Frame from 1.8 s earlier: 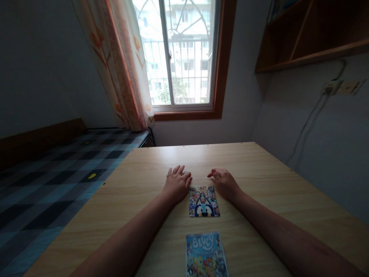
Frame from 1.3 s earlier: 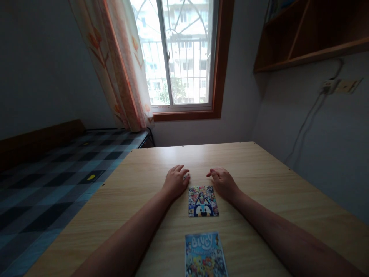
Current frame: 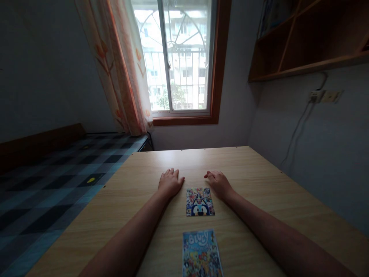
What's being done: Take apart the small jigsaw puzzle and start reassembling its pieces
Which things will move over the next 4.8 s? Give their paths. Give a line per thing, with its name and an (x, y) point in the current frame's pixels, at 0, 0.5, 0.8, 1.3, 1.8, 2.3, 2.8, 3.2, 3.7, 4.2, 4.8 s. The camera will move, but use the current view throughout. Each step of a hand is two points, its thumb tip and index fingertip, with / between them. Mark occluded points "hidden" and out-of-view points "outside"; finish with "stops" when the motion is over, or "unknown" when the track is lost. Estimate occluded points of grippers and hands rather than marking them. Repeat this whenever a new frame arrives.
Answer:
left hand: (183, 177)/(178, 172) (179, 175)/(179, 175) (180, 178)/(177, 172) (178, 177)/(178, 176) (180, 175)/(181, 172) (195, 193)/(191, 193) (194, 192)/(190, 190) (192, 190)/(190, 189) (191, 184)/(190, 186) (174, 174)/(173, 176) (179, 174)/(179, 176)
right hand: (208, 172)/(205, 178) (209, 172)/(205, 179) (209, 171)/(205, 179) (209, 172)/(205, 179) (209, 172)/(205, 179) (205, 183)/(201, 183) (203, 185)/(200, 183) (203, 187)/(201, 187) stops

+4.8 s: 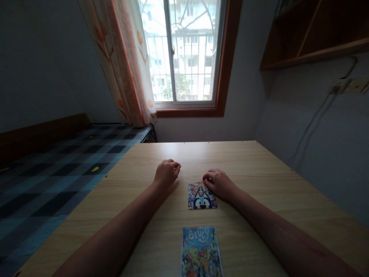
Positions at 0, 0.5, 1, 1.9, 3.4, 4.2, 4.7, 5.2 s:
small Bluey jigsaw puzzle: (202, 196) (201, 197) (198, 199) (196, 203) stops
left hand: (180, 167)/(181, 169) (198, 187)/(196, 184) (197, 187)/(196, 183) (195, 190)/(194, 186) (171, 166)/(171, 166) (199, 176)/(199, 177) (201, 178)/(201, 179) (172, 164)/(172, 166)
right hand: (205, 182)/(204, 183) (205, 180)/(204, 181) (203, 185)/(201, 182) (203, 187)/(201, 184) (204, 179)/(204, 180) (203, 176)/(205, 176) (203, 179)/(205, 177) (207, 175)/(203, 173)

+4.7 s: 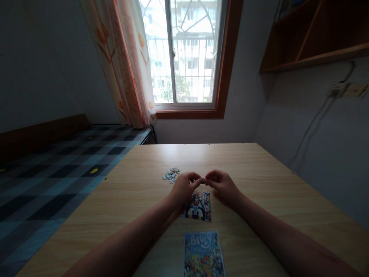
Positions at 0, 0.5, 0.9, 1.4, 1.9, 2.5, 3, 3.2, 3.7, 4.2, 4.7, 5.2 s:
small Bluey jigsaw puzzle: (197, 206) (197, 206) (197, 206) (196, 207) (199, 196) (200, 196) (201, 197) (201, 199) (202, 200) (200, 198) (202, 205) (203, 209)
left hand: (202, 181)/(202, 182) (173, 166)/(172, 168) (163, 163)/(165, 165) (194, 186)/(192, 189) (193, 181)/(192, 182) (197, 191)/(192, 190) (196, 190)/(193, 187) (194, 189)/(193, 188) (194, 188)/(195, 188) (192, 183)/(193, 185) (195, 190)/(197, 192) (195, 191)/(200, 190)
right hand: (205, 182)/(206, 180) (209, 177)/(204, 175) (208, 181)/(203, 181) (200, 202)/(199, 190) (203, 186)/(201, 180) (204, 188)/(203, 183) (204, 189)/(204, 186) (205, 187)/(204, 189) (205, 188)/(203, 190) (204, 188)/(203, 190) (207, 183)/(205, 186) (203, 191)/(202, 187)

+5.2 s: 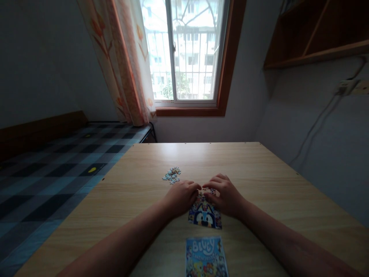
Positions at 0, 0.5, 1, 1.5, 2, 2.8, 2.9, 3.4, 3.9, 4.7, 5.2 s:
left hand: (197, 193)/(202, 191) (197, 188)/(201, 190) (200, 190)/(202, 189) (195, 189)/(199, 191) (193, 185)/(197, 186) (202, 192)/(201, 189) (204, 194)/(202, 190) (205, 206)/(204, 200) (201, 191)/(199, 195) (199, 191)/(198, 192) (201, 196)/(203, 196)
right hand: (206, 193)/(204, 189) (204, 196)/(203, 190) (204, 193)/(206, 194) (207, 188)/(206, 190) (208, 187)/(206, 188) (209, 186)/(206, 185) (209, 186)/(206, 185) (209, 192)/(204, 193) (208, 195)/(202, 196) (220, 188)/(210, 186) (213, 188)/(208, 185)

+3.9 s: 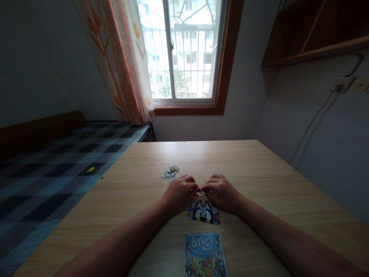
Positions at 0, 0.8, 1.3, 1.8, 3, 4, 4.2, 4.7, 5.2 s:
pile of loose puzzle pieces: (171, 172) (171, 172) (171, 172) (171, 172) (171, 172) hidden hidden (180, 173) (178, 173)
small bunch of puzzle pieces: (205, 190) (205, 189) (206, 184) (211, 182) (201, 186) hidden hidden hidden hidden
left hand: (199, 189)/(198, 193) (197, 189)/(197, 190) (199, 193)/(201, 194) (198, 189)/(200, 191) (198, 186)/(203, 181) (190, 179)/(189, 181) (186, 175)/(189, 175) (187, 171)/(184, 163) (186, 173)/(184, 172)
right hand: (207, 192)/(201, 194) (218, 186)/(208, 183) (212, 186)/(207, 183) (223, 179)/(215, 175) (216, 171)/(210, 167) (217, 175)/(211, 172) (216, 178)/(210, 176) (219, 177)/(212, 176) (216, 180)/(210, 180)

